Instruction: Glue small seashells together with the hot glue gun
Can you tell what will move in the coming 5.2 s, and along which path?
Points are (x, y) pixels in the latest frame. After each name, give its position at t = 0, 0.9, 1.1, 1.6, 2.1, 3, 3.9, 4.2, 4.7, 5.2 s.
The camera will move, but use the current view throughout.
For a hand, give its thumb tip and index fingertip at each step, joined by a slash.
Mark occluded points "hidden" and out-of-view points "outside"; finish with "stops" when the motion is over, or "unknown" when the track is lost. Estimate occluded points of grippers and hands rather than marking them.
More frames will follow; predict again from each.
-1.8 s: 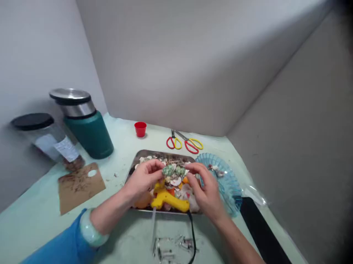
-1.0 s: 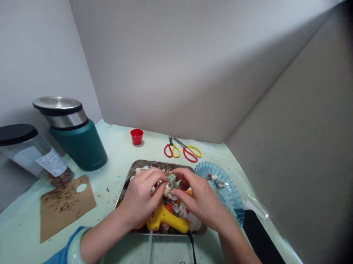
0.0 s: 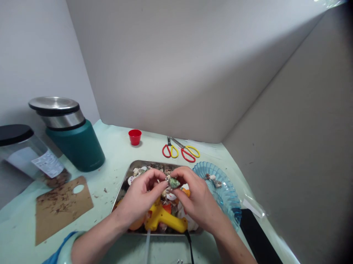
left hand: (167, 183)/(167, 182) (164, 184)/(166, 188) (163, 185)/(167, 188) (165, 186)/(168, 189) (169, 186)/(168, 189) (170, 187)/(167, 190) (164, 186)/(167, 189) (162, 185)/(164, 187) (160, 185)/(165, 186) (159, 187)/(162, 193)
right hand: (177, 187)/(171, 180) (177, 185)/(171, 185) (177, 185)/(172, 187) (176, 185)/(177, 189) (178, 181)/(175, 184) (185, 175)/(179, 176) (176, 189)/(166, 179) (173, 189)/(165, 178) stops

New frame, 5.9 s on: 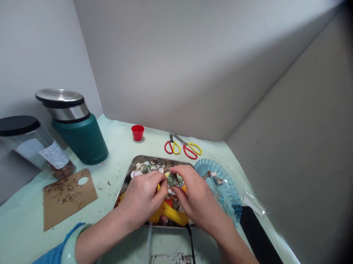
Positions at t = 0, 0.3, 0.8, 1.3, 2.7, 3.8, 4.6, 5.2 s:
yellow hot glue gun: (163, 210) (163, 210) (163, 210) (163, 210) (163, 210) (163, 210) (159, 206) (185, 192)
green spiral seashell: (173, 180) (174, 179) (175, 177) (175, 177) (172, 179) (212, 173) stops
left hand: (163, 182)/(166, 186) (165, 179)/(167, 187) (169, 181)/(173, 183) (166, 175)/(168, 178) (172, 179)/(167, 181) (166, 177)/(166, 177) (148, 154)/(144, 156) (151, 161)/(150, 165)
right hand: (179, 186)/(171, 173) (179, 186)/(175, 172) (178, 184)/(178, 171) (179, 187)/(174, 175) (176, 186)/(171, 177) (221, 160)/(223, 163) (169, 219)/(176, 206) (192, 195)/(182, 189)

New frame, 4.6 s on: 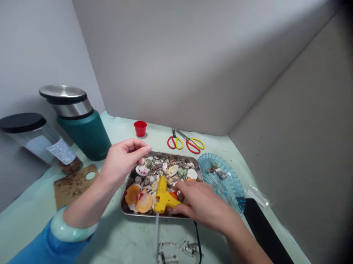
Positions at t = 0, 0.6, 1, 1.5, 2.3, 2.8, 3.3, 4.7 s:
yellow hot glue gun: (164, 198) (189, 184) (193, 181) (192, 182) (208, 182) (210, 181) (212, 181) (195, 170)
small metal hair clip: hidden hidden (164, 164) (165, 166) (165, 160) (176, 176) hidden (175, 181)
left hand: (152, 148)/(148, 150) (155, 155)/(154, 159) (163, 165)/(162, 166) (164, 170)/(166, 170) (164, 160)/(163, 160) (177, 177)/(174, 176) (152, 173)/(154, 177) (175, 183)/(172, 181)
right hand: (174, 210)/(180, 198) (196, 186)/(186, 182) (203, 187)/(183, 184) (201, 191)/(181, 188) (207, 198)/(190, 187) (193, 191)/(194, 181) (195, 185)/(196, 179) (177, 180)/(179, 170)

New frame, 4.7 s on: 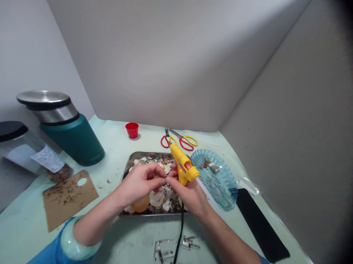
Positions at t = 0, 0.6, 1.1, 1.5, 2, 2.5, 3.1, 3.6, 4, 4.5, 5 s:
yellow hot glue gun: (184, 166) (186, 164) (187, 163) (187, 164) (190, 166) (181, 174) (178, 176) stops
small metal hair clip: (167, 178) (165, 174) (166, 176) (166, 173) (159, 166) (156, 161) stops
left hand: (167, 180)/(164, 179) (166, 177)/(164, 176) (168, 180)/(165, 176) (167, 174)/(167, 175) (160, 167)/(159, 166) (155, 162)/(153, 162) stops
right hand: (168, 177)/(171, 167) (169, 174)/(172, 166) (172, 172)/(176, 166) (171, 172)/(176, 166) (175, 173)/(178, 168) (172, 182)/(169, 182) (169, 184)/(167, 184) stops

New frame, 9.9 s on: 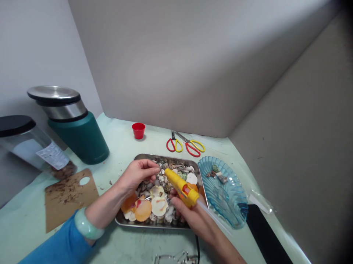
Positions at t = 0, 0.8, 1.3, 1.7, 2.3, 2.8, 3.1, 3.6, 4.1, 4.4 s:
yellow hot glue gun: (183, 188) (182, 188) (182, 188) (182, 188) (181, 189) (181, 189) (181, 188) (181, 189) (178, 191) (166, 204)
small metal hair clip: (161, 167) (161, 168) (161, 167) (161, 168) (161, 168) (161, 167) (161, 168) (161, 168) (161, 166) (156, 159)
left hand: (161, 170)/(158, 169) (161, 169)/(158, 169) (160, 169)/(158, 169) (160, 170)/(158, 169) (160, 169)/(158, 169) (160, 169)/(158, 168) (160, 169)/(158, 169) (160, 169)/(158, 168) (159, 167)/(157, 167) (156, 161)/(154, 161)

